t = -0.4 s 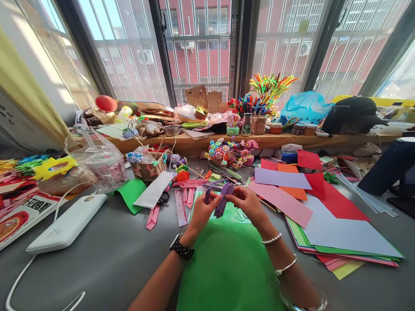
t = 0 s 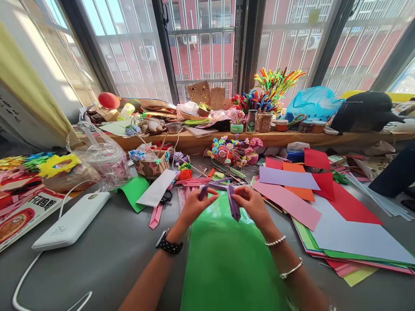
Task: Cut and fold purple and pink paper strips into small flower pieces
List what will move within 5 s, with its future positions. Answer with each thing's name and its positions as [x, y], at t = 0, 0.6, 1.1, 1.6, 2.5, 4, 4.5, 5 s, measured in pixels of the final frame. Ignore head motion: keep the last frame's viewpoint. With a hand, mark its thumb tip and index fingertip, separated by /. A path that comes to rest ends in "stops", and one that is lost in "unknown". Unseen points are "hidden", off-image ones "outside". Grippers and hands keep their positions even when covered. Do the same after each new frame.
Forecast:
small folded purple paper bundle: [203, 193] [193, 179] [203, 188] [216, 192] [224, 200] [218, 198] hidden hidden
folded purple paper strip: [234, 204] [237, 210] [240, 215] stops
folded purple paper strip: [232, 201] [235, 208] [237, 214] stops
folded pink paper strip: [199, 180] [202, 179] [217, 186] [228, 196] [230, 194] [231, 196] [234, 195] [234, 197]
folded pink paper strip: [193, 183] [193, 183] [193, 183] [193, 183] [193, 183] [193, 183] [201, 181] [195, 179]
left hand: [218, 197]/[215, 196] [190, 185]/[189, 183] [214, 192]/[209, 187] [229, 196]/[226, 199] [234, 200]/[228, 207] [231, 202]/[227, 210] [198, 181]/[197, 177] [191, 185]/[189, 184]
right hand: [231, 196]/[233, 194] [233, 202]/[232, 197] [228, 195]/[229, 190] [231, 194]/[227, 195] [234, 191]/[230, 193] [232, 192]/[230, 196] [233, 189]/[232, 192] [233, 190]/[235, 183]

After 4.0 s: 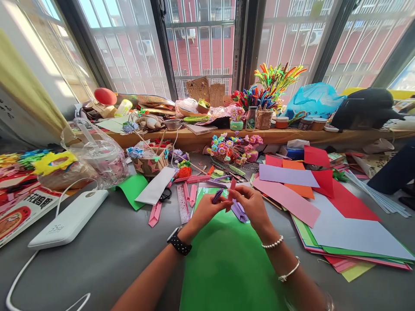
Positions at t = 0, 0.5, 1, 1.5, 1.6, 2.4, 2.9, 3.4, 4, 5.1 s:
small folded purple paper bundle: [217, 196] hidden hidden hidden hidden [215, 189] [226, 194] [218, 191] [222, 195] [219, 196]
folded pink paper strip: [198, 179] [200, 179] [194, 177] [220, 186] [222, 187] [227, 192] [230, 189] [228, 192] stops
folded pink paper strip: hidden hidden hidden [222, 189] [223, 190] [220, 224] stops
left hand: [230, 200]/[227, 208] [197, 178]/[196, 175] [190, 183]/[188, 181] [217, 196]/[218, 194] [219, 197]/[221, 195] [228, 192]/[226, 198] [230, 196]/[225, 203] [227, 190]/[220, 203] [228, 194]/[228, 206] [228, 196]/[226, 207]
right hand: [231, 189]/[230, 194] [233, 186]/[232, 190] [232, 188]/[234, 181] [228, 190]/[225, 190] [229, 189]/[225, 192] [233, 190]/[229, 194] [235, 189]/[231, 191] [236, 186]/[236, 178] [231, 188]/[233, 195] [229, 190]/[231, 195]

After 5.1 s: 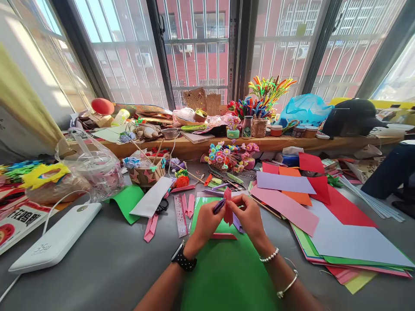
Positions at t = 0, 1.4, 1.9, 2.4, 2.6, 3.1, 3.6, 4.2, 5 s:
left hand: [227, 206]/[225, 218] [229, 205]/[230, 210] [229, 207]/[228, 212] [231, 211]/[226, 216] [231, 213]/[224, 218] [233, 208]/[229, 217] [230, 206]/[227, 216] [228, 206]/[226, 213] [224, 202]/[213, 213]
right hand: [228, 201]/[230, 205] [229, 199]/[228, 205] [226, 202]/[228, 208] [226, 204]/[223, 205] [227, 205]/[220, 206] [229, 200]/[226, 203] [229, 200]/[227, 204] [229, 199]/[227, 206] [228, 202]/[224, 202]

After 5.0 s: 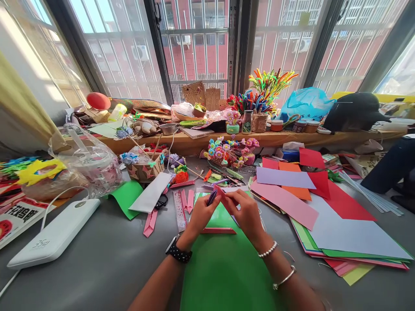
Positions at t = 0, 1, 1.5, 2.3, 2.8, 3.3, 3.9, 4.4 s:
small folded purple paper bundle: [211, 198] [208, 195] [202, 193] [201, 192] [201, 192] [205, 194] [207, 197] [218, 218]
folded pink paper strip: [222, 197] [219, 193] [216, 193] [215, 191] [217, 191] [215, 191] [220, 203] [234, 189]
folded pink paper strip: [221, 196] [218, 193] [215, 192] [214, 191] [216, 190] [214, 190] [220, 202] [233, 189]
left hand: [223, 197]/[212, 208] [220, 193]/[210, 207] [214, 189]/[204, 205] [215, 189]/[209, 202] [219, 192]/[218, 194] [221, 195]/[219, 202] [223, 198]/[224, 206] [223, 228]/[213, 229]
right hand: [227, 197]/[223, 197] [227, 201]/[218, 192] [229, 201]/[219, 193] [223, 203]/[217, 192] [223, 200]/[217, 197] [217, 206]/[215, 209] [220, 204]/[220, 217] [232, 192]/[230, 194]

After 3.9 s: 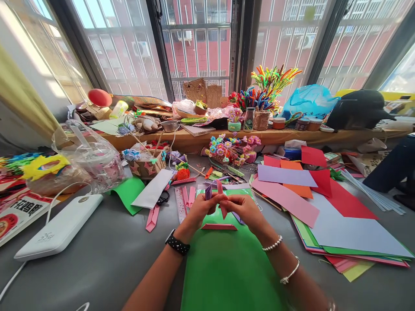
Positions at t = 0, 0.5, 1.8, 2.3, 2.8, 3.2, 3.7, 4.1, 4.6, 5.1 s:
small folded purple paper bundle: [208, 194] [220, 214] [206, 190] [209, 193] [211, 196] [215, 199] [216, 199] [215, 200] [215, 198] [193, 190]
folded pink paper strip: [222, 200] [235, 186] [228, 191] [226, 193] [227, 196] [231, 200] [228, 207] [226, 209] [226, 203] [230, 200]
folded pink paper strip: [221, 199] [234, 186] [227, 191] [225, 193] [227, 196] [231, 200] [227, 207] [225, 209] [226, 203] [229, 200]
folded pink paper strip: [219, 226] [222, 224] [219, 187] [222, 190] [225, 196] [229, 199] [225, 207] [224, 210] [225, 203] [229, 200]
left hand: [225, 195]/[225, 203] [224, 224]/[215, 225] [222, 191]/[218, 200] unknown
right hand: [221, 201]/[222, 214] [234, 189]/[231, 191] [227, 194]/[224, 198] [223, 195]/[225, 195] [224, 201]/[232, 205] [223, 211]/[225, 200] [230, 195]/[227, 183] [226, 201]/[222, 187] [228, 195]/[224, 200] [230, 192]/[226, 196]

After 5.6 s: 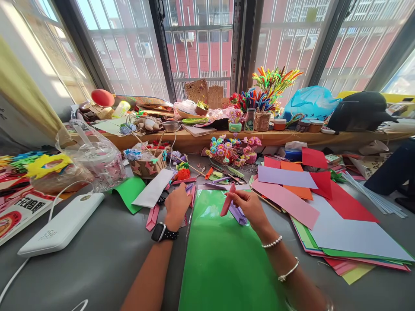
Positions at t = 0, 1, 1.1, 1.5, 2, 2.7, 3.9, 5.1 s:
small folded purple paper bundle: [189, 187] [217, 204] [220, 209] [214, 202] [210, 196] [213, 200] [218, 202] [212, 199]
folded pink paper strip: [193, 195] [223, 191] [224, 194] [224, 202] [225, 200] [225, 204] [225, 197] [226, 197]
left hand: [190, 193]/[185, 190] [220, 203]/[217, 201] [223, 205]/[220, 204] [227, 199]/[230, 196] [230, 201]/[232, 198] [232, 206]/[233, 213] [230, 209]/[227, 216] [227, 204]/[225, 218]
right hand: [228, 193]/[225, 199] [228, 194]/[227, 194] [228, 194]/[227, 194] [230, 191]/[230, 191] [229, 193]/[230, 194] [227, 196]/[227, 197] [223, 200]/[222, 188] [231, 196]/[228, 194]

